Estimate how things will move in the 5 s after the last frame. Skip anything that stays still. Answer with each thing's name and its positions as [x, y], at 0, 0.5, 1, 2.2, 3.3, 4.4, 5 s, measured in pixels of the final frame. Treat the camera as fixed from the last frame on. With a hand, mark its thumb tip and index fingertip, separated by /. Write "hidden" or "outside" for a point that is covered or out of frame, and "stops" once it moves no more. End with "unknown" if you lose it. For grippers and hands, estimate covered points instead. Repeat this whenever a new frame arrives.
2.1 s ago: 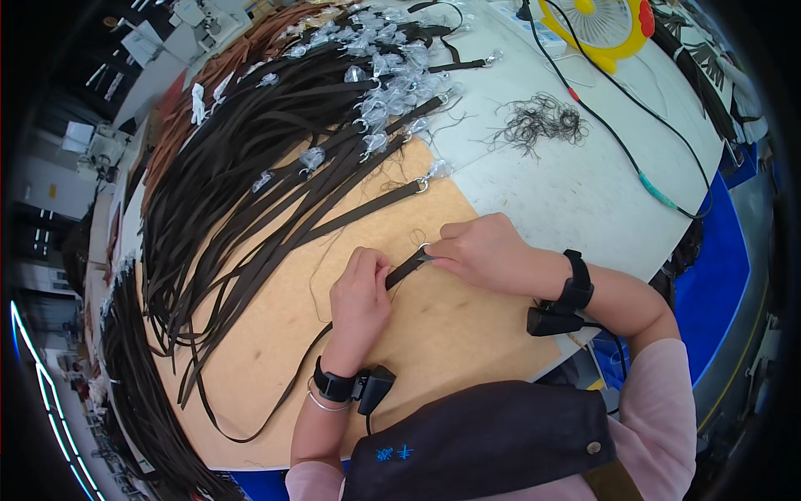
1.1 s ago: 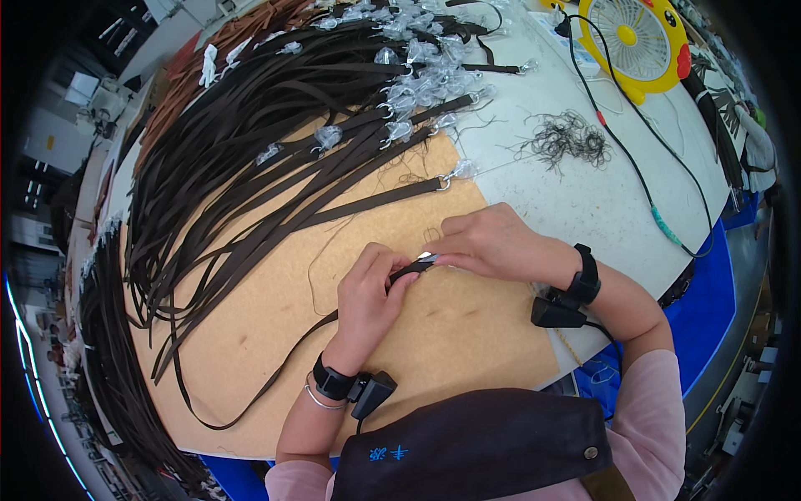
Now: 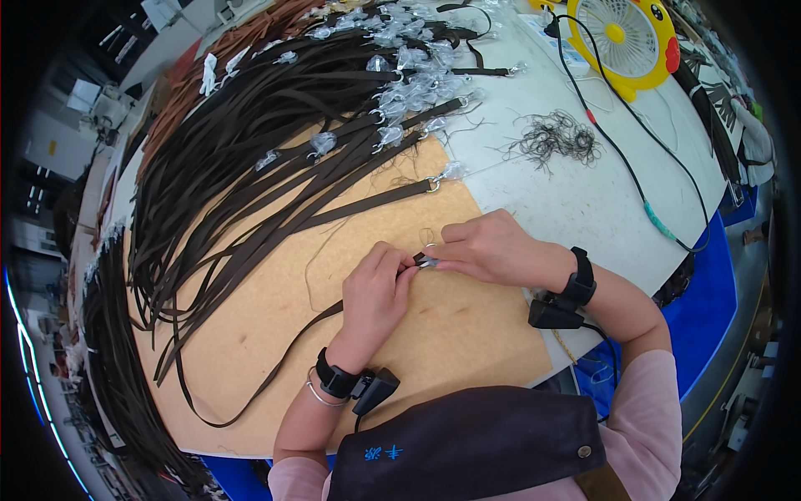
metal thread snips: [432, 263] [432, 262] [423, 263] [443, 255] [442, 246] [436, 242] [435, 264]
left hand: [414, 272]/[408, 265] [410, 267]/[407, 266] [407, 268]/[407, 266] [396, 258]/[392, 251] [411, 271]/[412, 246] [423, 277]/[420, 262] [410, 266]/[406, 265]
right hand: [444, 271]/[434, 254] [442, 271]/[438, 259] [440, 271]/[441, 264] [443, 262]/[453, 248] [441, 261]/[438, 249] [425, 257]/[425, 251] [445, 273]/[444, 254]

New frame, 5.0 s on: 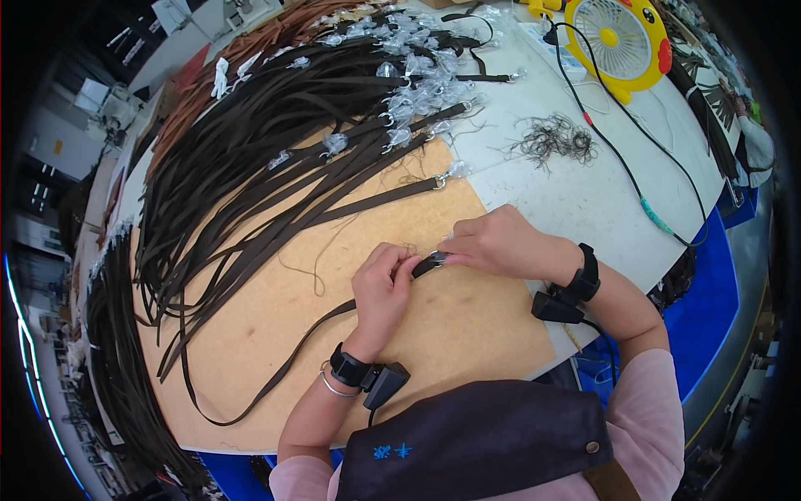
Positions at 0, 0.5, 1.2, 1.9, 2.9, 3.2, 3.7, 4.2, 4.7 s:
metal thread snips: [441, 257] [432, 262] [432, 265] [454, 253] [322, 276] [435, 251] [382, 285] [469, 209] [488, 217]
dark brown strap with metal clasp: [278, 377] [279, 377] [279, 379] [279, 379] [271, 369] [273, 382] [266, 392] [261, 367] [261, 358]
bunch of dark thread clippings: [309, 272] [309, 272] [309, 272] [309, 272] [311, 274] [400, 230] [534, 178] stops
left hand: [416, 260]/[412, 258] [418, 259]/[412, 260] [408, 272]/[413, 269] [366, 254]/[362, 221] [381, 331]/[387, 321] [340, 313]/[341, 304] [324, 319]/[317, 305] [317, 322]/[313, 326] [327, 324]/[318, 328]
right hand: [450, 265]/[449, 248] [447, 268]/[442, 256] [445, 271]/[441, 258] [446, 270]/[446, 259] [331, 275]/[306, 268] [447, 248]/[422, 232] [383, 303]/[385, 284] [473, 212]/[479, 210] [482, 225]/[477, 223]

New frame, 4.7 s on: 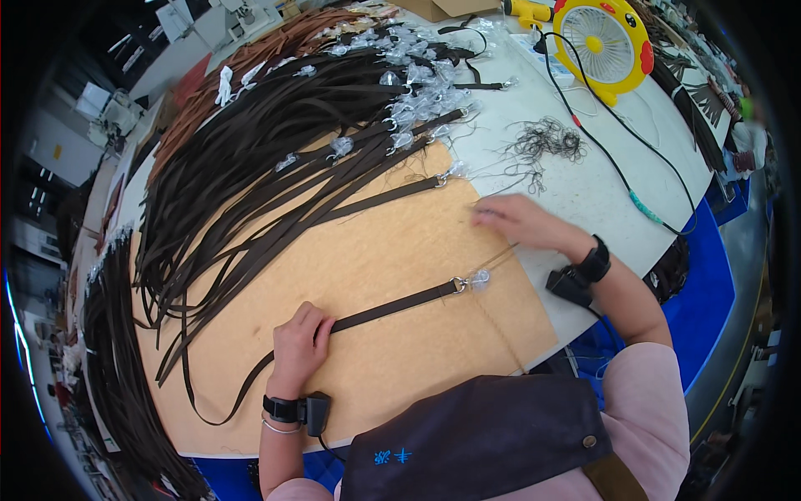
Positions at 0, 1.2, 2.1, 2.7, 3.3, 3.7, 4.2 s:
metal thread snips: [486, 213] [427, 199] [463, 195] [448, 223] [460, 211] [464, 221] [465, 208]
dark brown strap with metal clasp: [260, 366] [289, 366] stops
dark brown strap with metal clasp: [308, 222] [278, 238] [270, 297] [298, 301] [325, 273] [300, 259] [299, 250]
left hand: [332, 319]/[324, 324] [319, 232]/[314, 211] [296, 279]/[294, 275] [413, 250]/[401, 231] [335, 200]/[327, 186] [385, 229]/[388, 210] [422, 227]/[412, 224]
right hand: [481, 220]/[476, 220] [434, 199]/[421, 178] [478, 191]/[461, 183] [441, 235]/[437, 222] [450, 219]/[448, 205] [455, 228]/[456, 220] [452, 220]/[458, 215]

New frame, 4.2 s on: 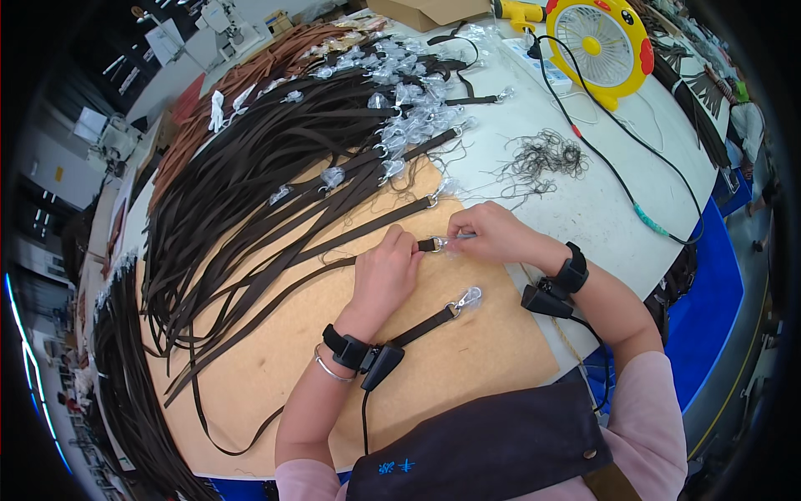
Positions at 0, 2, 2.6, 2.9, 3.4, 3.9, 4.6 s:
metal thread snips: [464, 235] [440, 258] [437, 258] [441, 246] [434, 258] [434, 257] [452, 246]
left hand: [421, 257]/[411, 255] [419, 266]/[419, 264] [417, 265]/[420, 263] [416, 262]/[409, 256] [418, 264]/[414, 262] [397, 253]/[395, 249] [413, 269]/[407, 259]
right hand: [451, 249]/[458, 243] [453, 266]/[446, 251] [452, 265]/[449, 256] [450, 254]/[446, 244] [445, 268]/[441, 253] [442, 264]/[438, 253] [449, 263]/[453, 249]

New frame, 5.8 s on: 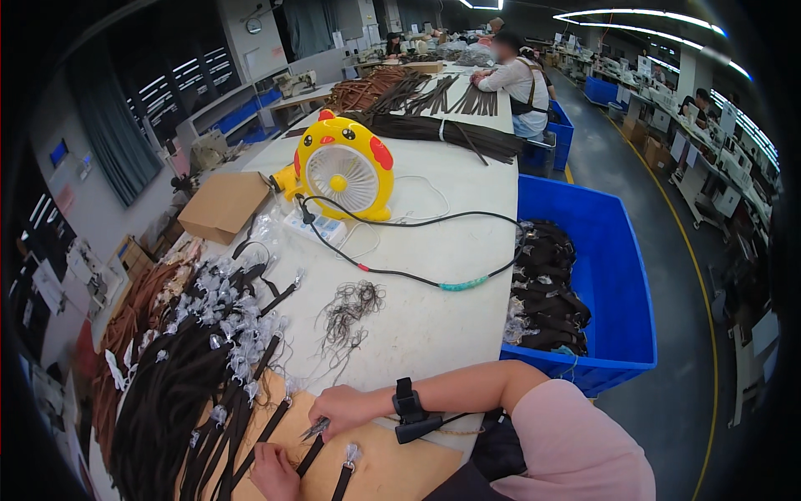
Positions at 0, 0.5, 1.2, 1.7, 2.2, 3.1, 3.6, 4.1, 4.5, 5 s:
metal thread snips: [317, 428] [336, 413] [327, 431] [327, 435] [325, 436] [336, 413] [288, 483] [350, 332] [308, 477] [334, 383]
dark brown strap with metal clasp: [304, 463] outside outside outside outside outside outside outside outside outside
bunch of dark thread clippings: hidden [265, 476] [265, 476] [265, 476] [265, 476] [265, 476] [270, 486] [343, 344] [355, 343] [355, 343]
left hand: [287, 450]/[282, 445] [323, 440]/[318, 441] [316, 443]/[315, 443] [317, 442]/[316, 440] [313, 443]/[314, 441] [265, 484]/[240, 459] outside outside outside [294, 496]/[286, 493]
right hand: [328, 440]/[321, 427] [338, 425]/[335, 414] [338, 433]/[327, 425] [337, 435]/[338, 428] [335, 435]/[329, 430] [340, 424]/[336, 411] [290, 485]/[276, 488] [362, 331]/[343, 328] [312, 490]/[311, 479] [326, 387]/[330, 370]

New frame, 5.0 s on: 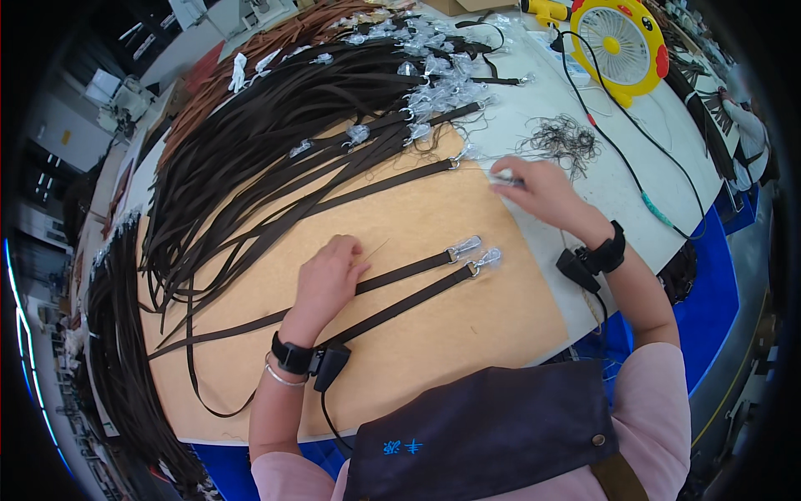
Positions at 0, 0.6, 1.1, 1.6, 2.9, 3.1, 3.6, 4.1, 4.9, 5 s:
metal thread snips: [508, 183] [491, 198] [515, 168] [455, 187] [458, 180] [452, 212] [449, 218] stops
dark brown strap with metal clasp: [307, 210] [307, 210] [307, 210] [299, 238] [313, 242] [313, 237] [315, 232] [317, 229] stops
left hand: [365, 262]/[358, 254] [414, 244]/[415, 220] [379, 256]/[374, 240] [338, 238]/[328, 239] [431, 217]/[429, 217] stops
right hand: [500, 179]/[513, 169] [481, 209]/[475, 185] [518, 174]/[520, 168] [460, 194]/[460, 188] [463, 192]/[459, 177] [465, 220]/[459, 207] [462, 225]/[455, 214] stops

